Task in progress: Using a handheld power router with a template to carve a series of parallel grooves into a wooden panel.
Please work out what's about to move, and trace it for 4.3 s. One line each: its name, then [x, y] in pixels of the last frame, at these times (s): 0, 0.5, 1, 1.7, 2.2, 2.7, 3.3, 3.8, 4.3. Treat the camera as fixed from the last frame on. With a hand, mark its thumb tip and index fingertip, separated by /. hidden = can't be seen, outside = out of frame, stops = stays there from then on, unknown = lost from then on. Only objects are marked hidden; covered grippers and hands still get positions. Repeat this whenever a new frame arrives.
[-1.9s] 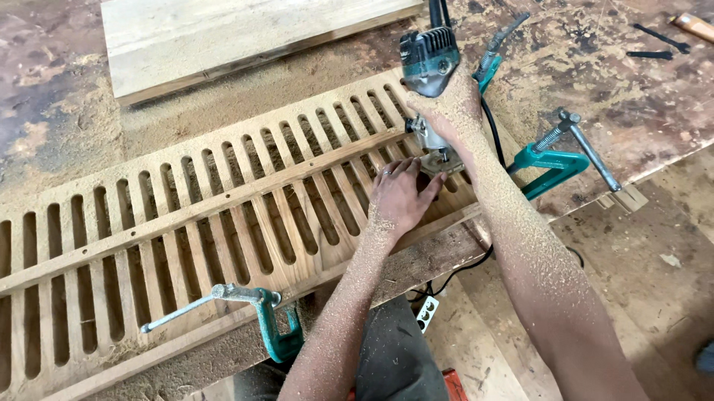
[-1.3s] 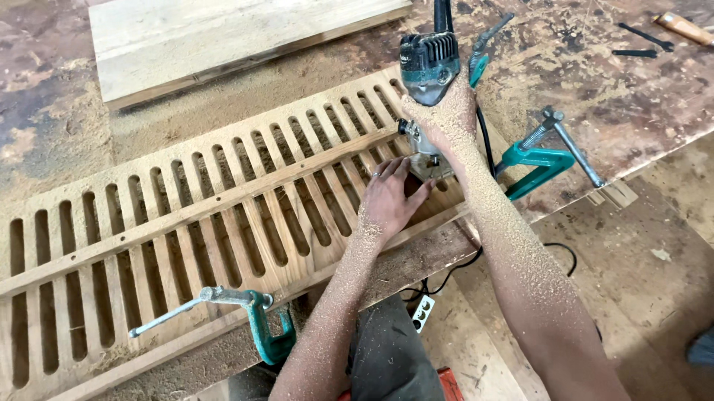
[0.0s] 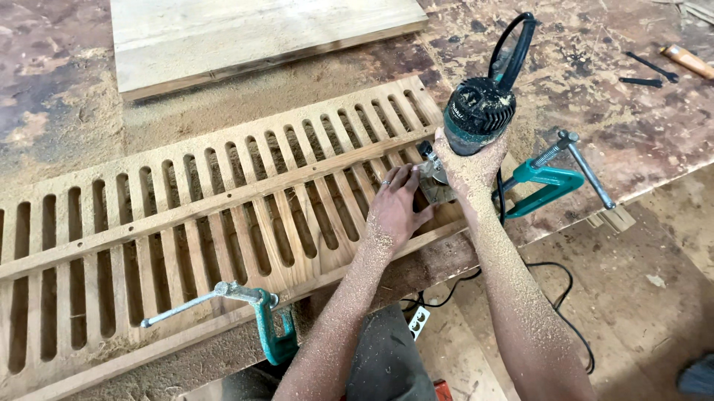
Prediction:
teal and black handheld power router: [471, 131] [470, 133] [473, 125] [468, 119] [471, 116] [468, 114] stops
right hand: [433, 133]/[492, 110] [430, 136]/[490, 114] [432, 128]/[493, 114] [442, 119]/[484, 104] [443, 116]/[495, 103] [440, 113]/[492, 103] [434, 114]/[488, 99] [432, 118]/[480, 97] [415, 123]/[449, 106]

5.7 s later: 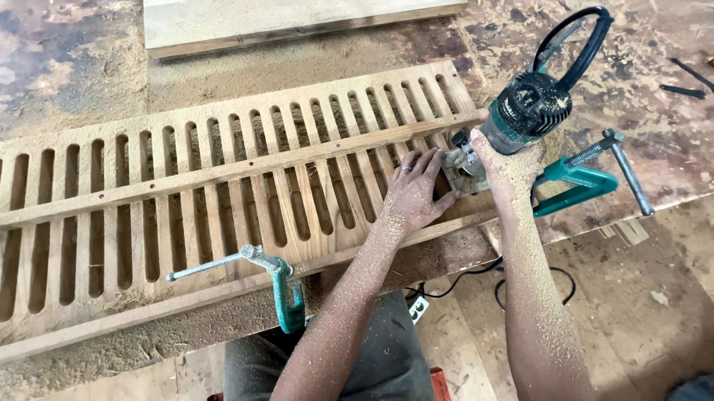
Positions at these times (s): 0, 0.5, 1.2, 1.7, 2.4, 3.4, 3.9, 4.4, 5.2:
left hand: [455, 198]/[439, 152] [454, 195]/[444, 159] [455, 194]/[445, 163] [511, 32]/[516, 9] [558, 52]/[544, 50] [500, 235]/[489, 222] [456, 216]/[447, 205] [461, 249]/[471, 217] [470, 237]/[449, 165]
right hand: [458, 128]/[490, 117] [469, 133]/[491, 118] [469, 136]/[489, 119] [470, 129]/[487, 118] [473, 129]/[492, 120] [470, 138]/[485, 119] [470, 137]/[486, 119] [470, 142]/[487, 122] [471, 148]/[490, 127]

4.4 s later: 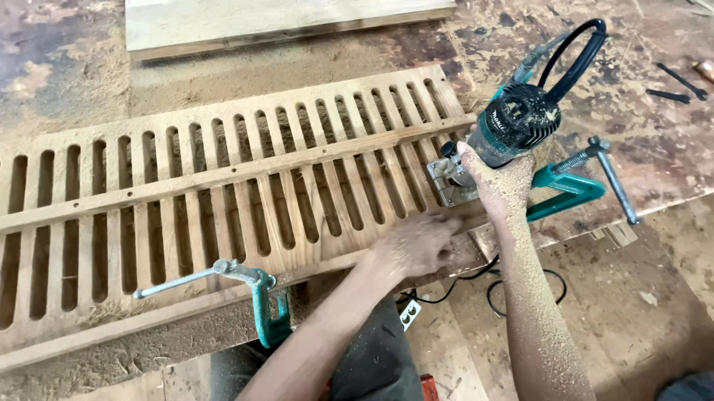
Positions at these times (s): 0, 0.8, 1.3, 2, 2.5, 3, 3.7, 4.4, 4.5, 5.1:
teal and black handheld power router: [505, 134] [511, 141] [513, 145] [518, 151] [518, 152] [517, 155] [517, 155] [511, 148] [509, 145] [502, 131]
left hand: [449, 257]/[459, 224] [457, 244]/[436, 171] [457, 243]/[439, 173] [452, 243]/[441, 177] [451, 244]/[441, 179] [455, 246]/[438, 177] [454, 246]/[436, 177] [451, 246]/[429, 176] stops
right hand: [458, 148]/[474, 128] [459, 154]/[478, 133] [461, 155]/[481, 134] [462, 157]/[491, 141] [460, 159]/[497, 143] [457, 162]/[508, 144] [457, 164]/[494, 148] [453, 154]/[492, 139] [453, 151]/[491, 135] [448, 141]/[493, 119]

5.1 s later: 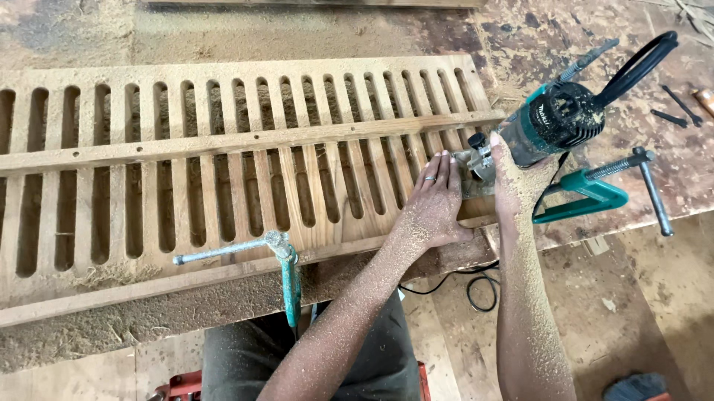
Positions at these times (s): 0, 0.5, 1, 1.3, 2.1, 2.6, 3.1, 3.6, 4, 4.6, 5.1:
teal and black handheld power router: [539, 130] [536, 121] [533, 112] [531, 108] [529, 104] [530, 102] [527, 101] [527, 101] [524, 103] [536, 133] [563, 132]
left hand: [469, 237]/[454, 164] [468, 236]/[454, 165] [471, 239]/[454, 164] [471, 238]/[454, 165] [470, 239]/[453, 165] [470, 238]/[454, 165] [471, 239]/[455, 168] [473, 236]/[459, 166] [468, 237]/[458, 168] [499, 215]/[489, 153] [585, 145]/[580, 101]
right hand: [481, 134]/[530, 117] [477, 129]/[531, 118] [475, 119]/[522, 112] [473, 115]/[522, 110] [472, 112]/[526, 109] [474, 111]/[525, 107] [476, 103]/[523, 104] [479, 111]/[529, 105] [472, 106]/[512, 108] [481, 139]/[524, 126] [501, 141]/[540, 135]

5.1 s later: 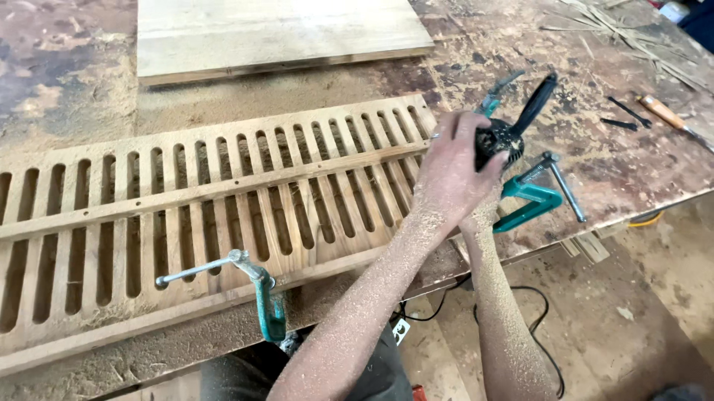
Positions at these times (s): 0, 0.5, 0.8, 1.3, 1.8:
teal and black handheld power router: [494, 150] [490, 153] [482, 160] [490, 163] [480, 171]
left hand: [502, 159]/[491, 125] [497, 150]/[489, 141] [462, 235]/[458, 210] [335, 351]/[339, 344] [340, 352]/[335, 351]
right hand: [451, 164]/[486, 155] [463, 172]/[493, 168] [454, 168]/[481, 167] [457, 169]/[491, 166] [458, 171]/[486, 163]

